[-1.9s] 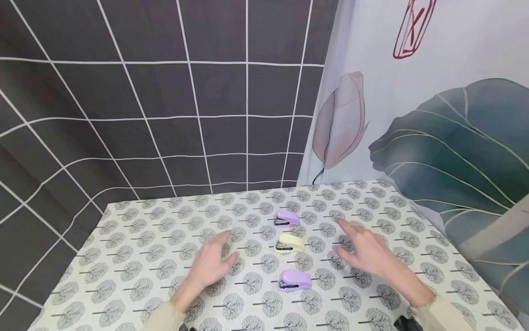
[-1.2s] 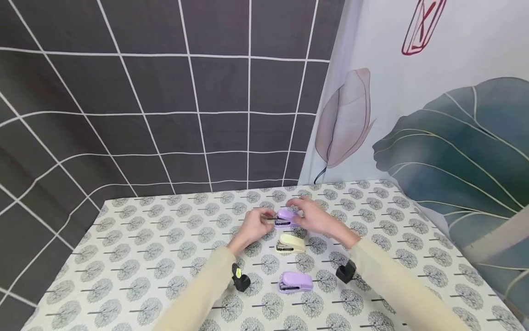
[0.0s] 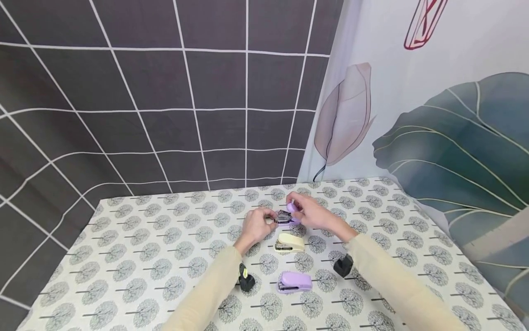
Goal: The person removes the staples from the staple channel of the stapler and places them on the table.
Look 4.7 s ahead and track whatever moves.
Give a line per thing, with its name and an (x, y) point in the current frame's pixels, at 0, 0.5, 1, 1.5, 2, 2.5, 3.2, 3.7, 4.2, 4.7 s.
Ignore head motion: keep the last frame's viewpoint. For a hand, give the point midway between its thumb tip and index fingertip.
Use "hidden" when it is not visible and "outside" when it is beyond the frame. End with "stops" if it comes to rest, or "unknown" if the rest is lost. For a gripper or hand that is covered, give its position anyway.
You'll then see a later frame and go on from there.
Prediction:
right hand: (295, 212) (307, 211) (314, 213) (318, 216) (298, 213) (290, 222) (287, 223) stops

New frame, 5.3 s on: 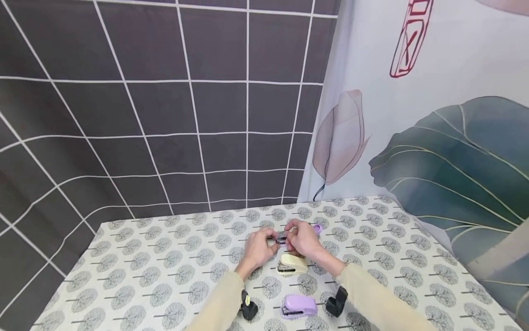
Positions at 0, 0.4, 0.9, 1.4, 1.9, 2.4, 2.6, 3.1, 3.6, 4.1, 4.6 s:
purple mini stapler: (288, 239) (291, 240) (299, 235) stops
silver strip of staples: (285, 233) (301, 219) (325, 219) (339, 223) (331, 233) (327, 235) (327, 235) (327, 235) (330, 236) hidden hidden
left hand: (282, 243) (282, 242) (283, 243) (283, 242) (283, 243) (283, 243) (283, 242) (282, 243) (282, 243) (279, 242) (285, 266)
right hand: (288, 234) (301, 221) (325, 220) (338, 224) (330, 236) (327, 238) (327, 239) (326, 240) (331, 240) (328, 244) (302, 258)

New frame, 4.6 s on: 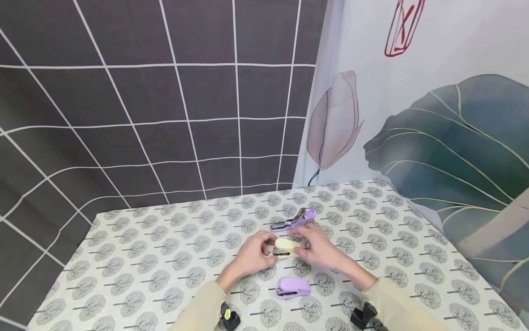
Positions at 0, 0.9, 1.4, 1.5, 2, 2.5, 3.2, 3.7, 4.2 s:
right hand: (296, 244) (285, 249) (285, 249) (285, 248) (288, 246) (298, 243) (304, 240) (311, 241) (317, 245)

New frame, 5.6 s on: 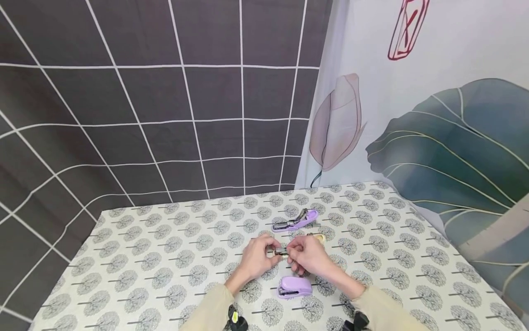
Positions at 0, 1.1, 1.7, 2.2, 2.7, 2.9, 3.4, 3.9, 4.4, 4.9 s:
pale yellow mini stapler: (288, 251) (287, 251) (286, 251) (287, 251) (284, 251) (286, 251) (290, 251) (295, 250) (299, 247) (299, 247)
silver strip of staples: hidden hidden hidden (285, 247) (290, 244) (295, 241) (303, 237) (316, 231) (330, 227) (338, 228)
right hand: (290, 253) (288, 254) (286, 254) (286, 252) (289, 247) (293, 244) (301, 240) (313, 234) (326, 230) (337, 230)

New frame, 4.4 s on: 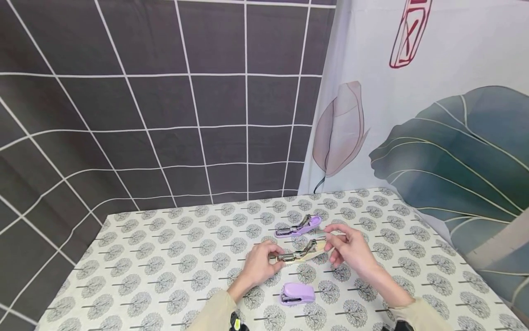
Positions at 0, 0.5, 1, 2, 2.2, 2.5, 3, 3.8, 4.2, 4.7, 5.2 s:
silver strip of staples: (333, 233) (342, 234) (344, 241) (338, 252) (337, 252) (338, 252) (341, 251) hidden hidden hidden hidden
left hand: (288, 262) (288, 262) (288, 262) (288, 262) (288, 262) (288, 262) (288, 261) (288, 261) (286, 261) (272, 270) (290, 301)
right hand: (329, 235) (340, 236) (343, 243) (337, 256) (337, 257) (337, 258) (340, 256) (324, 277) (314, 285) (298, 290) (293, 292)

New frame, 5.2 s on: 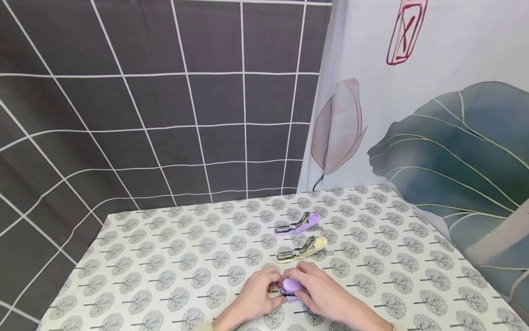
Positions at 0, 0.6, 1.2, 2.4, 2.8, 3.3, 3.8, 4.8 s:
purple mini stapler: (290, 287) (290, 288) (298, 288) (306, 286) (308, 287) (301, 291) stops
right hand: (292, 289) (290, 289) (309, 283) (328, 285) (331, 287) (319, 286) (296, 296) (293, 295)

